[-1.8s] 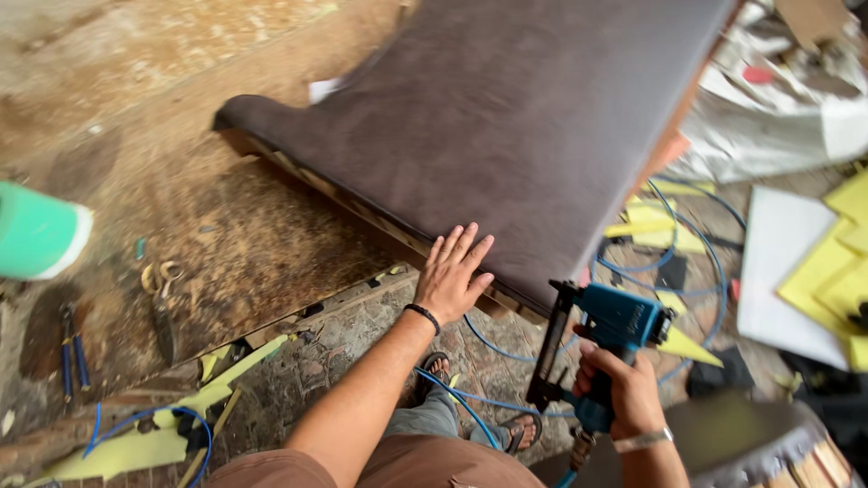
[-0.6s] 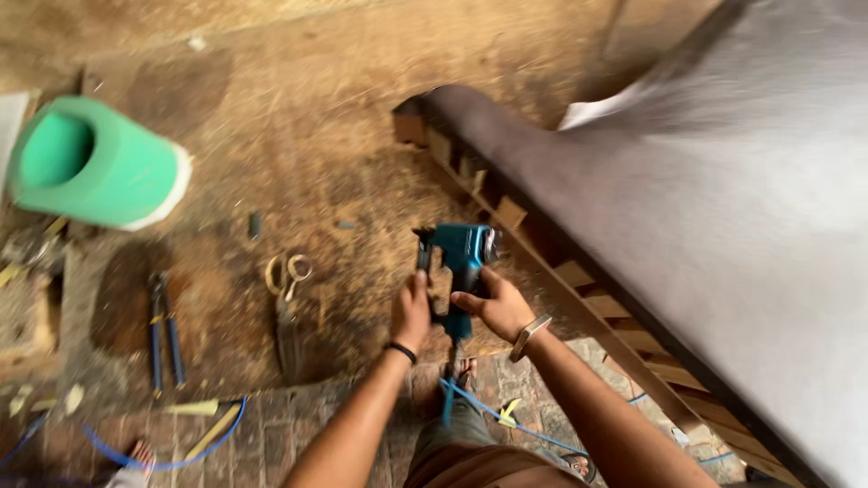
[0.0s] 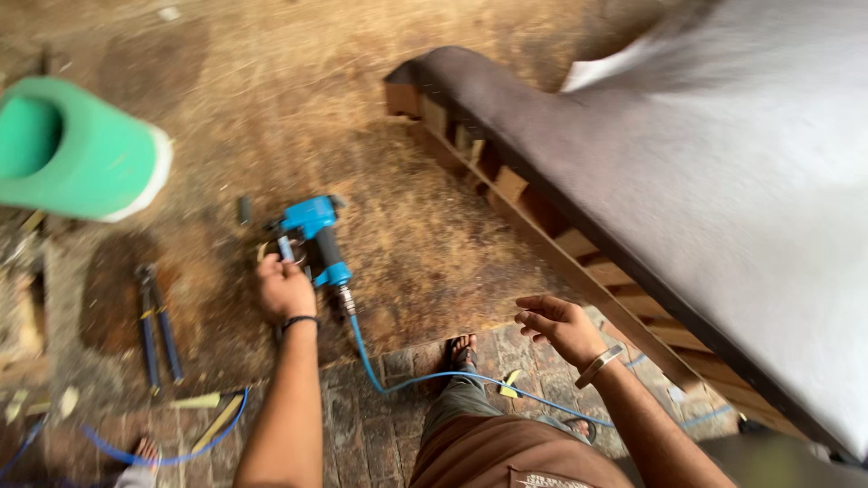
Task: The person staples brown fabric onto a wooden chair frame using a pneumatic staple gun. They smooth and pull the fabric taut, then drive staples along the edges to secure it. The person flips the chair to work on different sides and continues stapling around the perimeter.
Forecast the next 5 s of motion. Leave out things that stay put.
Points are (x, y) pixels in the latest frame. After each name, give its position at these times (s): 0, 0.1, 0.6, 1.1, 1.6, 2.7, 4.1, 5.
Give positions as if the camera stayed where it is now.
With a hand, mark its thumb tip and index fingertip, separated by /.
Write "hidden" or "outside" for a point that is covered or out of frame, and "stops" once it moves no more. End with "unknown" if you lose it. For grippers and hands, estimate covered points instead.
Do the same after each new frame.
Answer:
blue pneumatic staple gun: (315, 239) (322, 233) (322, 282) stops
wooden chair frame covered in brown fabric: (759, 176) (759, 176) outside (849, 218) (834, 194) outside outside outside
left hand: (286, 261)/(275, 258) (316, 245)/(305, 237) (585, 225)/(563, 227) (541, 185)/(523, 193) (544, 196)/(529, 195) outside/(837, 388) (637, 218)/(611, 229) (631, 314)/(590, 322)
right hand: (524, 315)/(518, 302) (559, 317)/(554, 304) (798, 346)/(863, 340) (755, 350)/(807, 333) (859, 346)/outside (831, 375)/(853, 292) outside outside

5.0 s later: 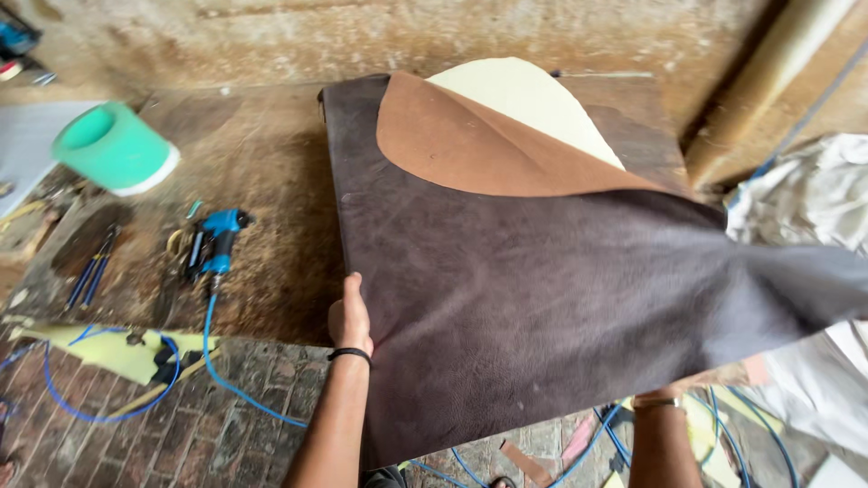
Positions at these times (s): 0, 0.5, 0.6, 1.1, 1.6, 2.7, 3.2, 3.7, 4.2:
wooden chair frame covered in brown fabric: (529, 258) (514, 249) (511, 253) (490, 223) (475, 200) (464, 176) (481, 183) (475, 186) (468, 192)
left hand: (357, 278)/(360, 298) (355, 281)/(362, 289) (356, 288)/(356, 304) (389, 297)/(371, 311) (367, 183)/(367, 183) (423, 100)/(425, 90) (406, 101)/(393, 91) (388, 126)/(377, 103) (396, 255)/(399, 214)
right hand: (723, 336)/(694, 299) (644, 358)/(627, 370) (627, 365)/(617, 393) (487, 281)/(505, 264) (487, 126)/(506, 119) (456, 101)/(475, 82) (361, 265)/(404, 239) (387, 285)/(412, 250) (487, 333)/(529, 349)

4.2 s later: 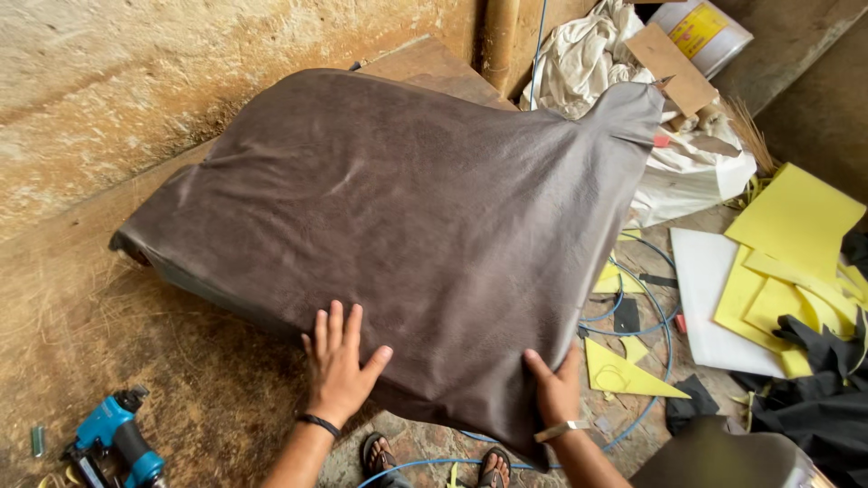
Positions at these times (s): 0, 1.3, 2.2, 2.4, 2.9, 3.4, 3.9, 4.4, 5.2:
wooden chair frame covered in brown fabric: (400, 230) (390, 209) (381, 194) (383, 191) (398, 198) (395, 236) (411, 217) (423, 216) (454, 223)
left hand: (383, 347)/(350, 303) (429, 390)/(427, 389) (426, 413)/(428, 398) (473, 359)/(468, 308) (495, 431)/(477, 355) (457, 394)/(449, 394) (568, 306)/(567, 275) (585, 247)/(565, 240) (584, 289)/(582, 273)
right hand: (523, 351)/(556, 333) (467, 411)/(471, 397) (461, 423)/(458, 418) (462, 431)/(459, 422) (545, 355)/(540, 323) (508, 324)/(505, 317) (626, 244)/(616, 226) (601, 230)/(588, 207) (619, 227)/(614, 220)

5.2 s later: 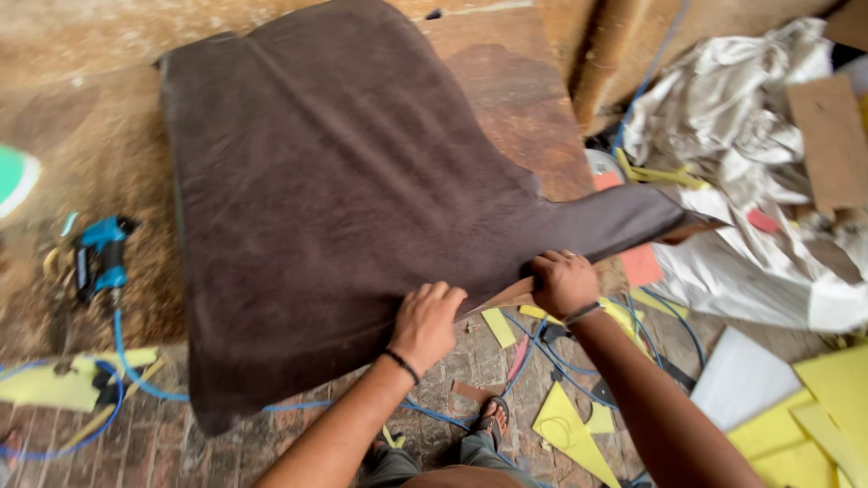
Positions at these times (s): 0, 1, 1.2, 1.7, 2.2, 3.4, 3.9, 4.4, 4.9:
blue pneumatic staple gun: (103, 255) (103, 255) (103, 255) (103, 255) (103, 255) (103, 255) (103, 255) (111, 232) (167, 321)
wooden chair frame covered in brown fabric: (346, 197) (229, 198) (225, 204) (210, 200) (191, 177) (249, 183) (221, 183) stops
left hand: (452, 315)/(460, 300) (192, 382)/(207, 366) (192, 371)/(195, 374) (173, 366)/(184, 353) (201, 335)/(207, 329) (284, 337)/(299, 300) (251, 379)/(276, 328) (208, 391)/(251, 361) (244, 363)/(278, 324)
right hand: (537, 280)/(536, 271) (240, 376)/(230, 367) (244, 376)/(240, 369) (238, 361)/(238, 355) (243, 365)/(249, 342) (250, 370)/(247, 364) (165, 376)/(183, 361) (112, 255)/(143, 236) (141, 346)/(173, 336)

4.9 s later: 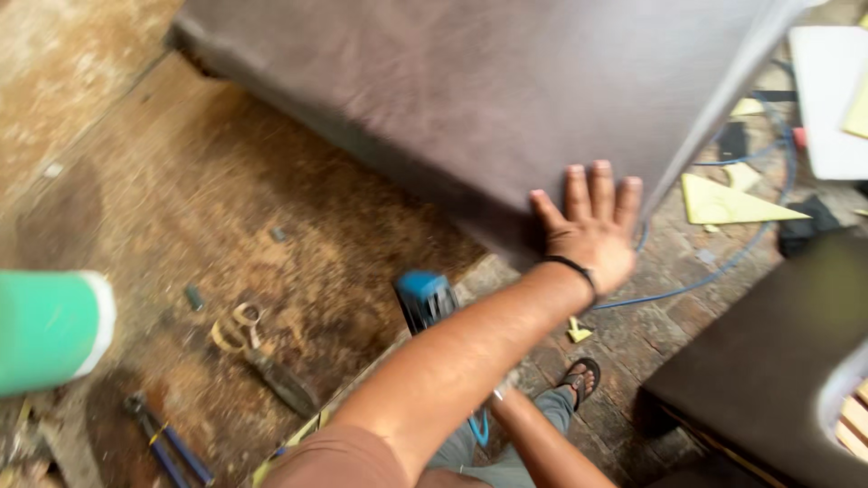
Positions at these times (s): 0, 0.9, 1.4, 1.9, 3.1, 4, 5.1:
blue pneumatic staple gun: (431, 309) (614, 298) (633, 314) (602, 288) (588, 300) (578, 311) (667, 305)
left hand: (625, 234)/(630, 173) (539, 238)/(581, 166) (550, 269)/(559, 180) (564, 233)/(570, 186) (551, 267)/(567, 252) (565, 242)/(615, 194) (471, 273)/(489, 235)
right hand: (427, 352)/(440, 323) (584, 303)/(576, 286) (601, 314)/(597, 320) (563, 295)/(574, 289) (550, 273)/(572, 285) (554, 314)/(540, 292) (641, 305)/(619, 288)

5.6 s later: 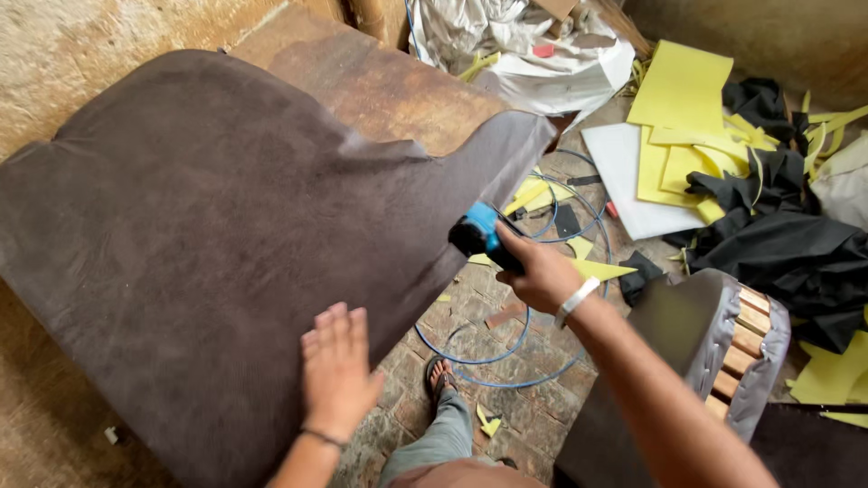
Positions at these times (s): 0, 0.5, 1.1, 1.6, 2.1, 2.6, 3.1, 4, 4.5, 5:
blue pneumatic staple gun: (491, 240) (329, 266) (325, 270) (325, 270) (325, 270) (325, 270) (325, 270) (325, 270) (343, 220) (606, 153)
wooden chair frame covered in brown fabric: (210, 244) (210, 244) (260, 233) (259, 252) (249, 262) (223, 261) (205, 269) (202, 299) stops
left hand: (377, 376)/(351, 317) (492, 276)/(475, 242) (508, 180)/(506, 178) (508, 184)/(491, 183) (520, 184)/(510, 186) (524, 156)/(511, 131) (526, 161)/(509, 143) (535, 153)/(510, 129) (528, 148)/(505, 137) (521, 156)/(506, 132)
right hand: (501, 277)/(498, 223) (348, 278)/(310, 278) (534, 160)/(519, 149) (518, 174)/(506, 162) (521, 176)/(521, 168) (544, 178)/(544, 170) (529, 172)/(534, 183) (413, 224)/(394, 213) (375, 226)/(338, 209) (603, 179)/(597, 174)

